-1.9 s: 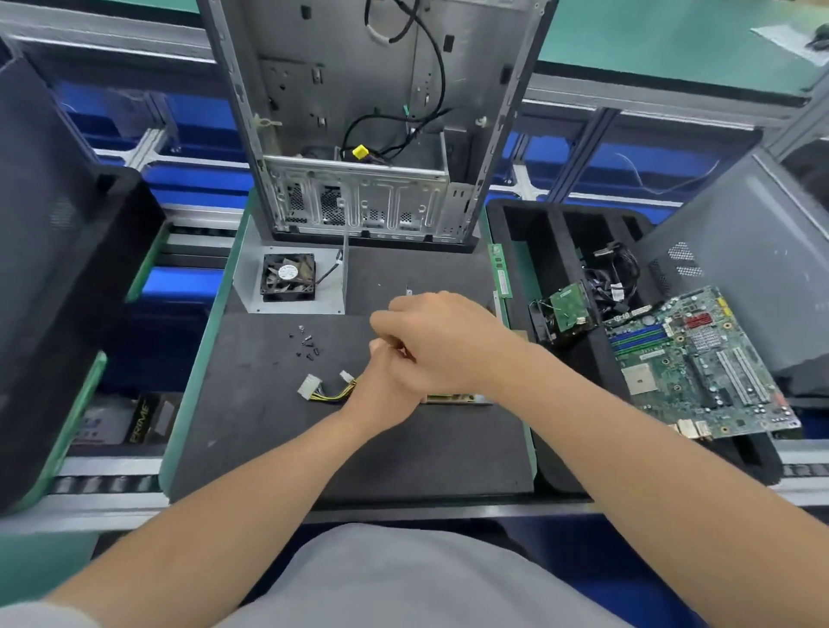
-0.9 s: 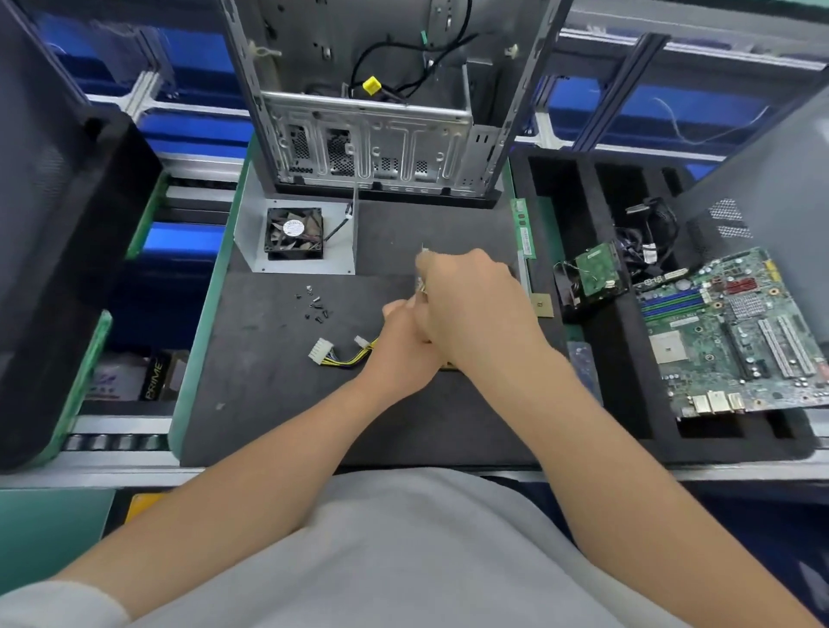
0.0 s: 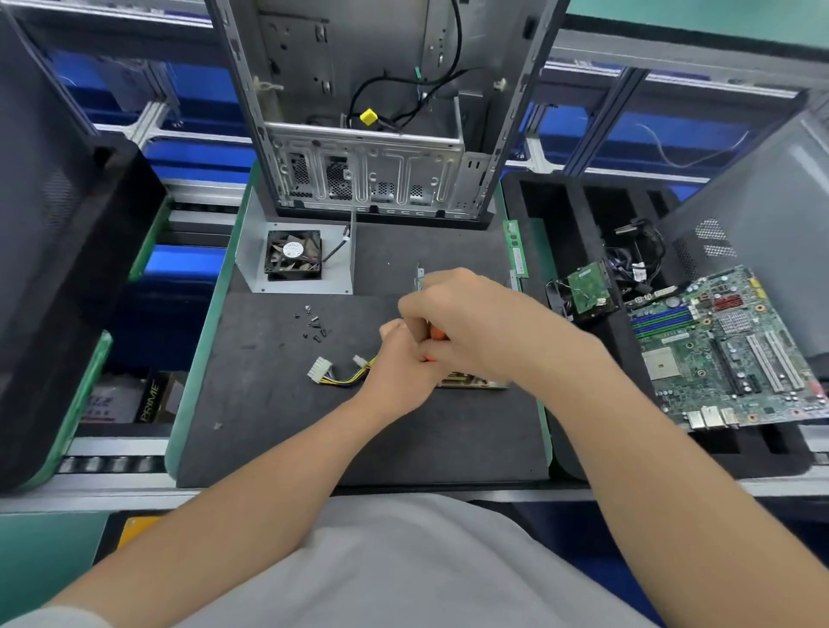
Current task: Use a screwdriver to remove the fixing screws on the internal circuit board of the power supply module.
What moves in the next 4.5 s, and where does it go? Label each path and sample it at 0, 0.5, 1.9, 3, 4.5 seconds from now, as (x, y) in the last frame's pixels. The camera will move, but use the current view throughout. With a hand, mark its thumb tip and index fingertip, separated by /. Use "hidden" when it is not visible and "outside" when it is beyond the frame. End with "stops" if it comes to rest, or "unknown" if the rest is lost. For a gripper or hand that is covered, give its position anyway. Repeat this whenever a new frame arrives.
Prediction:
orange and black screwdriver: (437, 333) hidden (438, 308) (433, 329) (440, 309)
left hand: (443, 350)/(429, 360) (427, 353)/(434, 350) (450, 347)/(438, 337) (449, 344)/(448, 327) (446, 349)/(448, 339)
right hand: (436, 340)/(431, 341) (421, 318)/(434, 315) (410, 320)/(434, 296) (436, 313)/(433, 307) (434, 318)/(432, 310)

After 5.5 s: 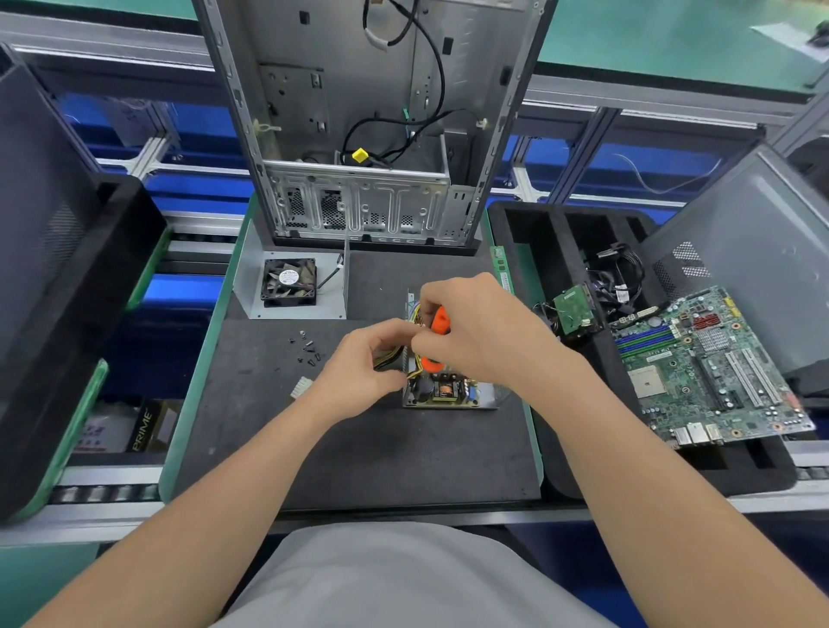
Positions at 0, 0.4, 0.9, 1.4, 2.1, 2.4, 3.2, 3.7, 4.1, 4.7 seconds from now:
orange and black screwdriver: (435, 341) (446, 351) (448, 361) (441, 358) (450, 365) (453, 366) (487, 357) (522, 347) (519, 367) (516, 370)
left hand: (398, 379)/(430, 339) (385, 417)/(391, 412) (408, 428)/(412, 418) (406, 428)/(408, 411) (335, 361)/(331, 358) (311, 344)/(309, 341) (399, 378)/(391, 352) (449, 447)/(461, 428) (473, 448)/(482, 398) (472, 448)/(475, 399)
right hand: (420, 336)/(430, 328) (432, 337)/(443, 335) (435, 347)/(447, 345) (428, 342)/(439, 340) (436, 348)/(449, 347) (443, 353)/(452, 355) (478, 345)/(488, 344) (510, 333)/(532, 330) (509, 351)/(531, 351) (511, 354)/(528, 352)

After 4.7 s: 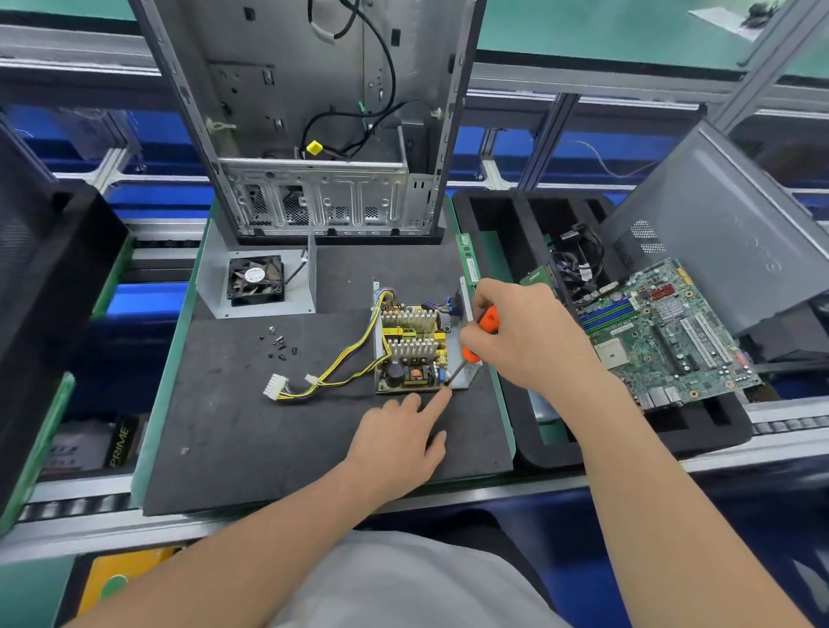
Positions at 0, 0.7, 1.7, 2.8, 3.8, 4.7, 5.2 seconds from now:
orange and black screwdriver: (475, 343) (474, 344) (468, 332) (475, 339) (454, 317) hidden hidden
left hand: (444, 426)/(445, 379) (445, 427)/(445, 378) (451, 376)/(458, 363) (451, 380)/(452, 370) (460, 350)/(460, 352) (455, 351)/(468, 349) (464, 352)/(455, 355)
right hand: (470, 329)/(486, 325) (460, 324)/(475, 324) (473, 338)/(462, 342) (496, 319)/(488, 345) (451, 313)/(462, 309) (443, 297)/(462, 304) (468, 332)/(455, 336)

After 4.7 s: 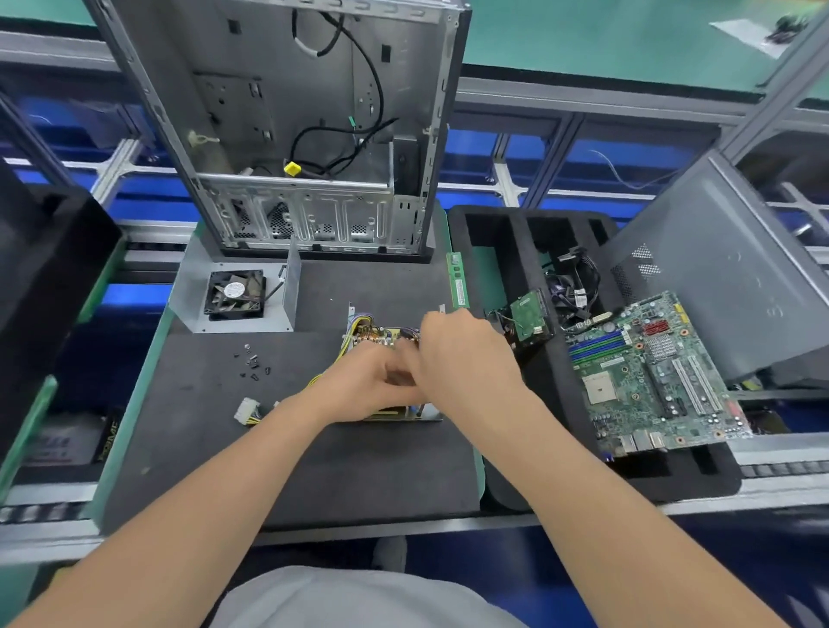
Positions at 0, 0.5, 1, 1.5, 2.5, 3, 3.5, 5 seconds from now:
orange and black screwdriver: hidden hidden (422, 355) (438, 368) (431, 370) (433, 364) (434, 355) (455, 356)
left hand: (424, 389)/(431, 394) (432, 391)/(419, 398) (434, 392)/(443, 387) (435, 391)/(439, 390) (429, 391)/(419, 394) (432, 390)/(438, 384) (434, 389)/(441, 389) (428, 411)/(426, 406)
right hand: (410, 335)/(431, 344) (434, 374)/(417, 380) (407, 347)/(435, 344) (439, 382)/(435, 389) (421, 387)/(418, 371) (426, 380)/(425, 366) (407, 349)/(444, 343) (449, 357)/(451, 351)

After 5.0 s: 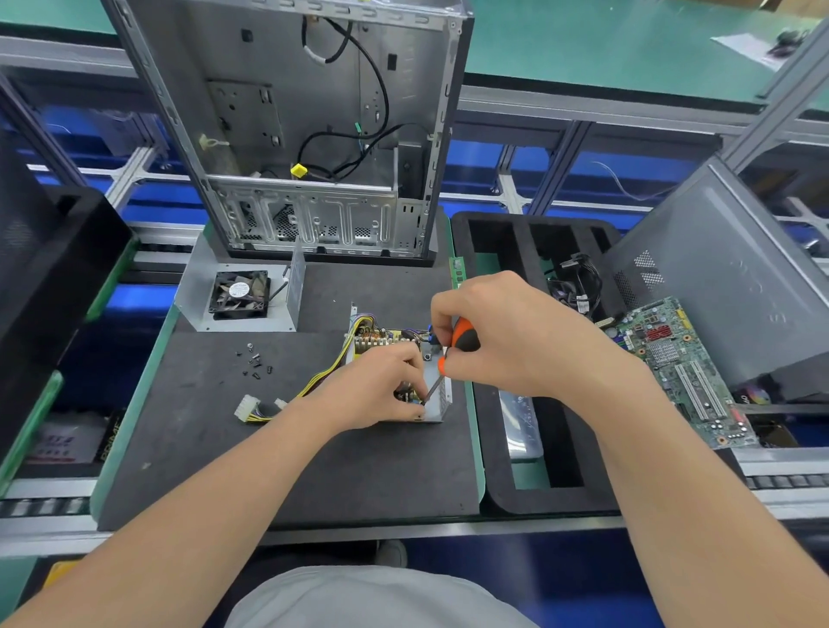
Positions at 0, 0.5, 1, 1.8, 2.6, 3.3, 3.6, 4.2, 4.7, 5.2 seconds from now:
orange and black screwdriver: (453, 350) (445, 351) (410, 345) (420, 329) (444, 328) (470, 346) (466, 354) (441, 348) (439, 350) (436, 356)
open power supply module with circuit board and yellow wires: (396, 359) (396, 359) (396, 359) (391, 372) (392, 372) (383, 365) stops
left hand: (427, 409)/(425, 404) (389, 345)/(379, 339) (265, 366)/(261, 360) (357, 410)/(337, 386) (348, 345)/(382, 321) (408, 290)/(408, 311) (441, 319)/(433, 325) unknown
right hand: (447, 351)/(449, 344) (436, 353)/(439, 346) (406, 346)/(408, 339) (414, 329)/(418, 323) (442, 327)/(444, 320) (465, 348)/(471, 341) (460, 356)/(464, 350) (438, 346)/(442, 339) (437, 348)/(441, 341) (434, 354)/(438, 345)

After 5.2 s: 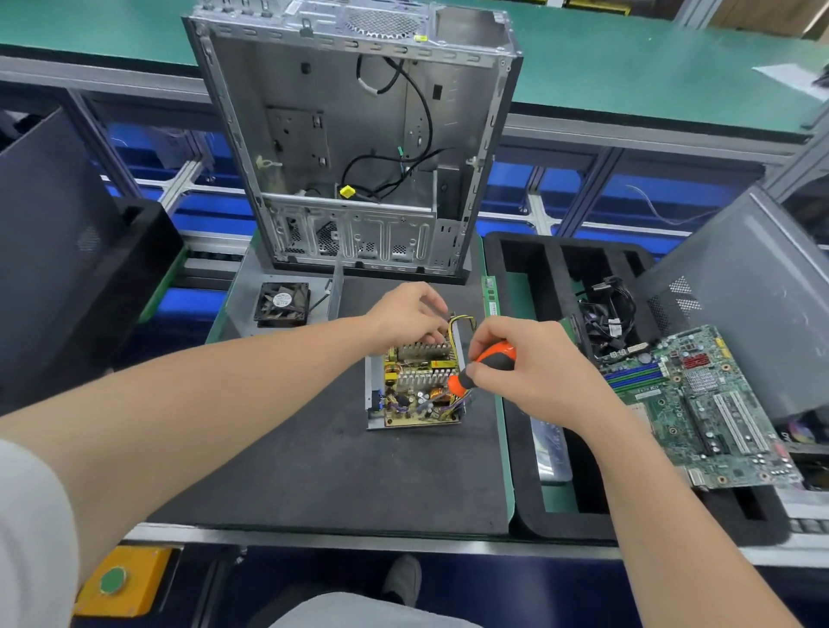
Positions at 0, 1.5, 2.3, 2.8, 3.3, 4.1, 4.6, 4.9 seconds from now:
orange and black screwdriver: (474, 373) (419, 377) (412, 373) (410, 371) (398, 376) (402, 385) (392, 388) (387, 380)
left hand: (436, 323)/(441, 313) (383, 424)/(357, 411) (383, 423)/(358, 412) (383, 423)/(358, 411) (383, 424)/(358, 412) (384, 443)/(380, 429) (389, 426)/(385, 420) (388, 426)/(383, 422)
right hand: (472, 371)/(476, 363) (414, 382)/(411, 363) (406, 378)/(406, 356) (405, 376)/(404, 355) (385, 374)/(386, 373) (394, 351)/(410, 356) (381, 362)/(390, 364) (394, 381)/(376, 381)

